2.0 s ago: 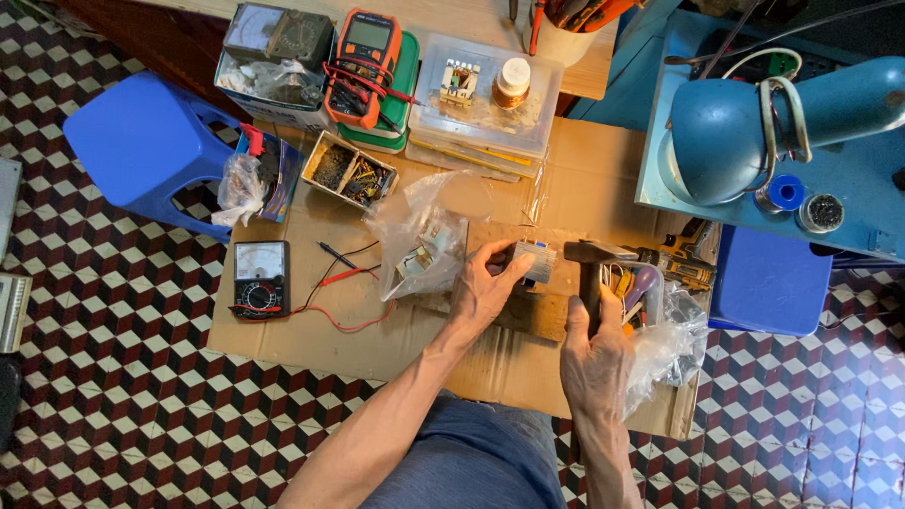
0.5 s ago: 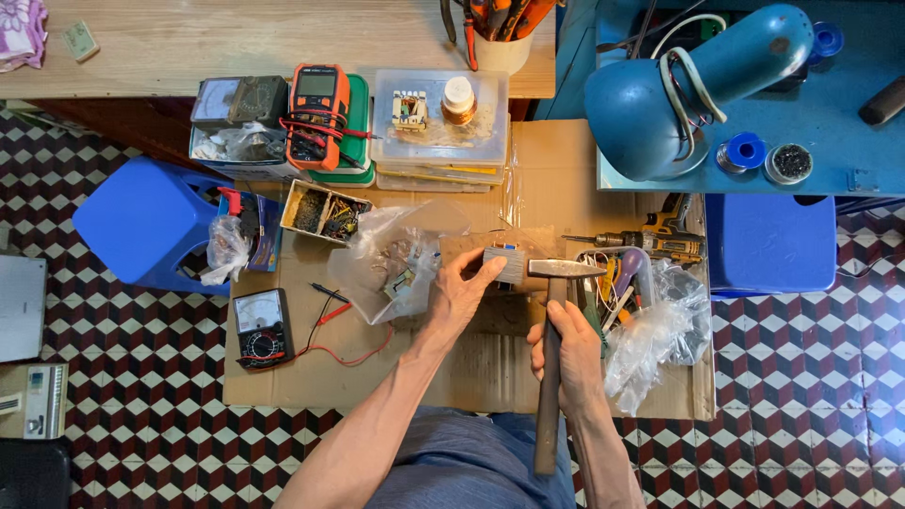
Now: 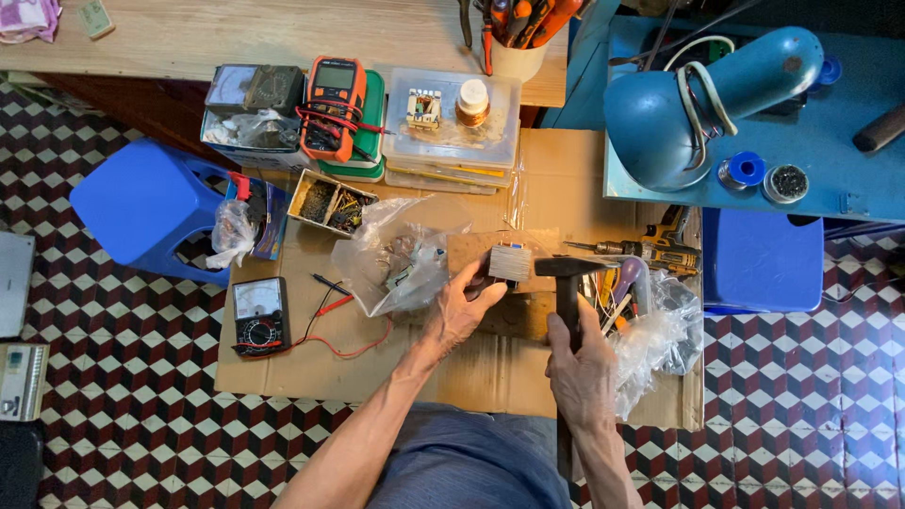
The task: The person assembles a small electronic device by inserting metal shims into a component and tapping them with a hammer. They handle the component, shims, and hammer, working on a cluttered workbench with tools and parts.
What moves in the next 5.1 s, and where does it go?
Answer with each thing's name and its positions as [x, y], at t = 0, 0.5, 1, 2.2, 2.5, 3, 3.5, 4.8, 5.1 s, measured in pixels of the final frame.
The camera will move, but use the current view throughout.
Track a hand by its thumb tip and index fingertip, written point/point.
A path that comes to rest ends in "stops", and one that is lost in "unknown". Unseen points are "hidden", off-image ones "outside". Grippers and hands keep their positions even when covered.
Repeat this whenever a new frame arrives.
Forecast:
hammer with dark wooden handle: [567, 311] [524, 289] [539, 274] [609, 350] [604, 358] [556, 310] [591, 307] [576, 296] [571, 274]
small transformer with gray laminated core: [511, 263] [502, 261] [508, 261] [508, 262] [511, 259] [459, 270] [508, 262] [532, 269] [532, 267]
left hand: [499, 289]/[491, 258] [481, 277]/[490, 238] [479, 281]/[490, 240] [530, 269]/[498, 232] [504, 258]/[491, 240] [467, 297]/[444, 244] [487, 293]/[488, 236] [512, 287]/[511, 254] [512, 287]/[510, 255]
right hand: [556, 318]/[566, 301] [518, 303]/[528, 271] [528, 290]/[540, 263] [593, 355]/[596, 347] [590, 364]/[589, 357] [546, 326]/[560, 301] [575, 308]/[580, 313] [569, 313]/[581, 287] [563, 292]/[569, 271]

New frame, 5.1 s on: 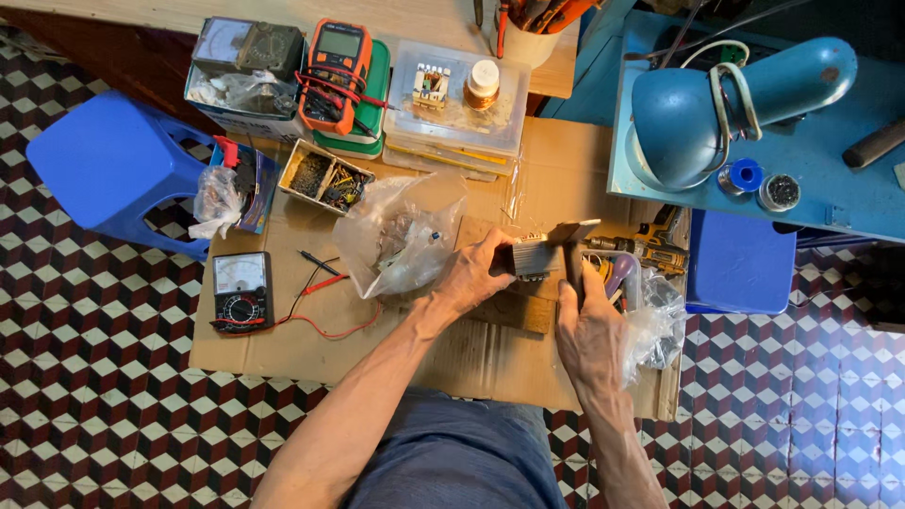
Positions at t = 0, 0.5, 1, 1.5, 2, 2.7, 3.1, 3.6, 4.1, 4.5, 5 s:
hammer with dark wooden handle: [574, 267] [567, 264] [539, 272] [549, 282] [568, 277] [559, 277] [547, 274] [542, 287] [542, 296] [564, 297] [557, 292]
right hand: [565, 285]/[572, 264] [561, 281]/[567, 265] [533, 290]/[542, 273] [544, 300]/[549, 284] [563, 295]/[574, 275] [549, 290]/[554, 279] [539, 293]/[545, 280] [538, 308]/[543, 290] [539, 319]/[547, 298] [553, 318]/[560, 302] [546, 308]/[554, 295]

